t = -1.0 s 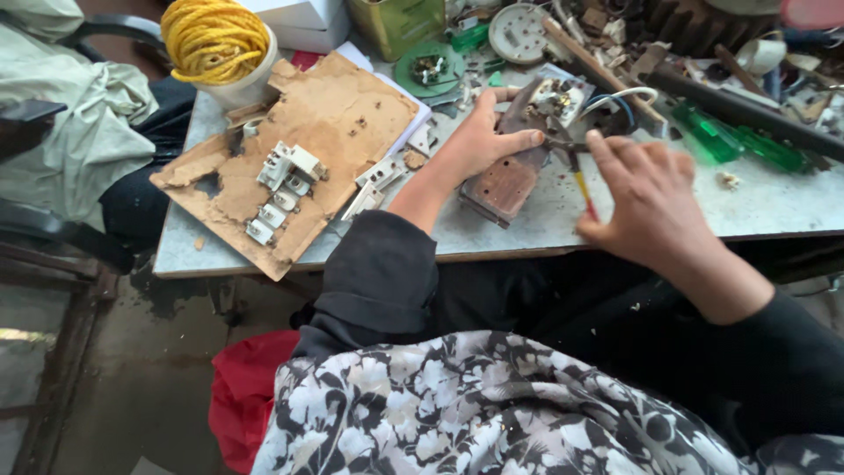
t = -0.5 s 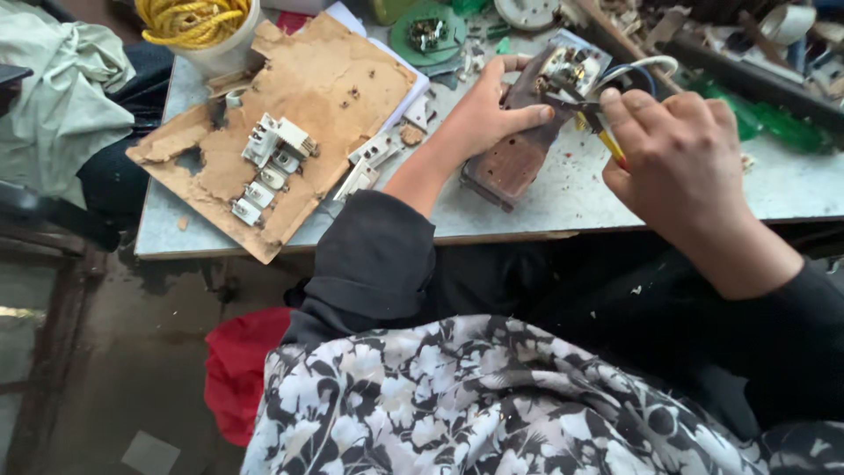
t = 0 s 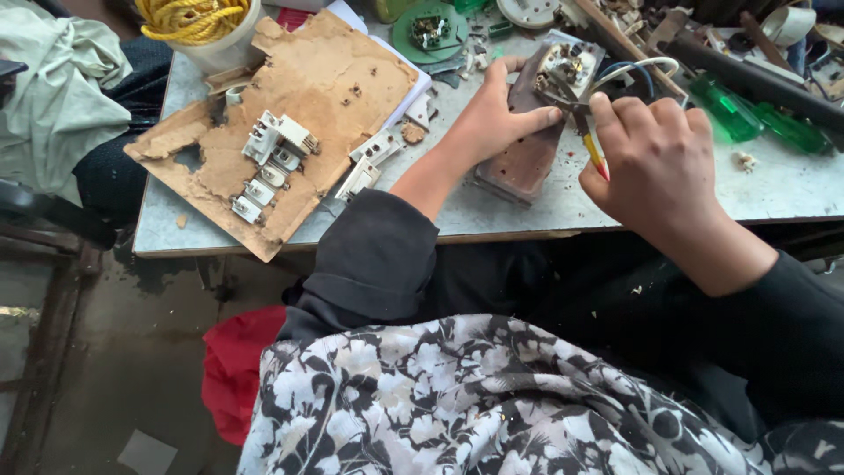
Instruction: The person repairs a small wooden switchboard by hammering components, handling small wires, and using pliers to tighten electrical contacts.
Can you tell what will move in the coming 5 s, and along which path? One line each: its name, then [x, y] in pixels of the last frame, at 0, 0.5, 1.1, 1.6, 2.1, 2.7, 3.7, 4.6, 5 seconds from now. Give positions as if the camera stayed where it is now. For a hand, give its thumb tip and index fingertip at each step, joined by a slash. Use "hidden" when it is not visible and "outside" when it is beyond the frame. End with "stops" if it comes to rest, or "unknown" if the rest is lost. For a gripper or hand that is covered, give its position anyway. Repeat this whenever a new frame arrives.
brown wooden switchboard with white socket: [538, 119] [536, 109] [539, 107] [540, 104] [538, 99] [546, 96] [544, 110] [535, 115] [530, 117]
pliers with yellow and red handles: [587, 128] [587, 122] [587, 118] [594, 118] [589, 115] [595, 122] [604, 116] stops
left hand: [556, 114]/[524, 58] [548, 104]/[519, 52] [554, 109]/[527, 43] [550, 112]/[532, 41] [551, 104]/[526, 32] [550, 101]/[526, 31] [556, 112]/[539, 42] [550, 111]/[533, 50] [547, 104]/[540, 52]
right hand: [595, 164]/[598, 98] [598, 158]/[601, 97] [591, 153]/[596, 92] [600, 153]/[604, 92] [593, 149]/[590, 113] [600, 162]/[594, 112] [612, 148]/[609, 98] [604, 160]/[600, 112] [615, 150]/[599, 116]

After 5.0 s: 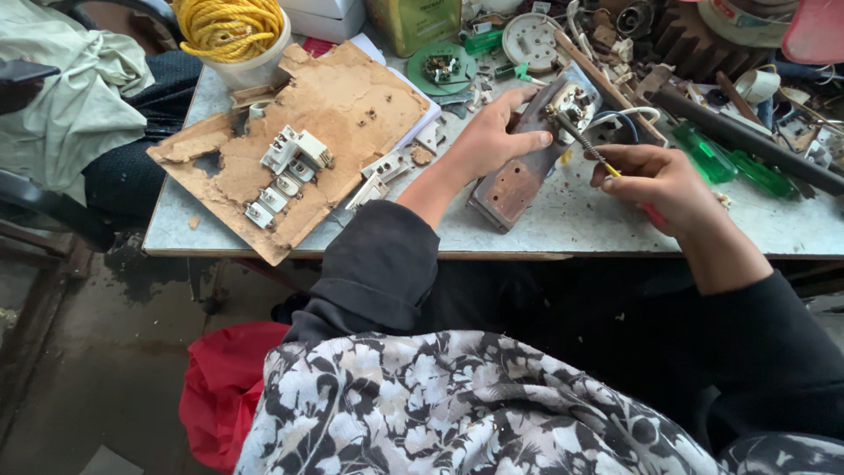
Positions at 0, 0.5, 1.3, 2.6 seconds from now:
left hand: [549, 139]/[544, 92] [547, 133]/[547, 120] [546, 137]/[534, 102] [564, 151]/[538, 103]

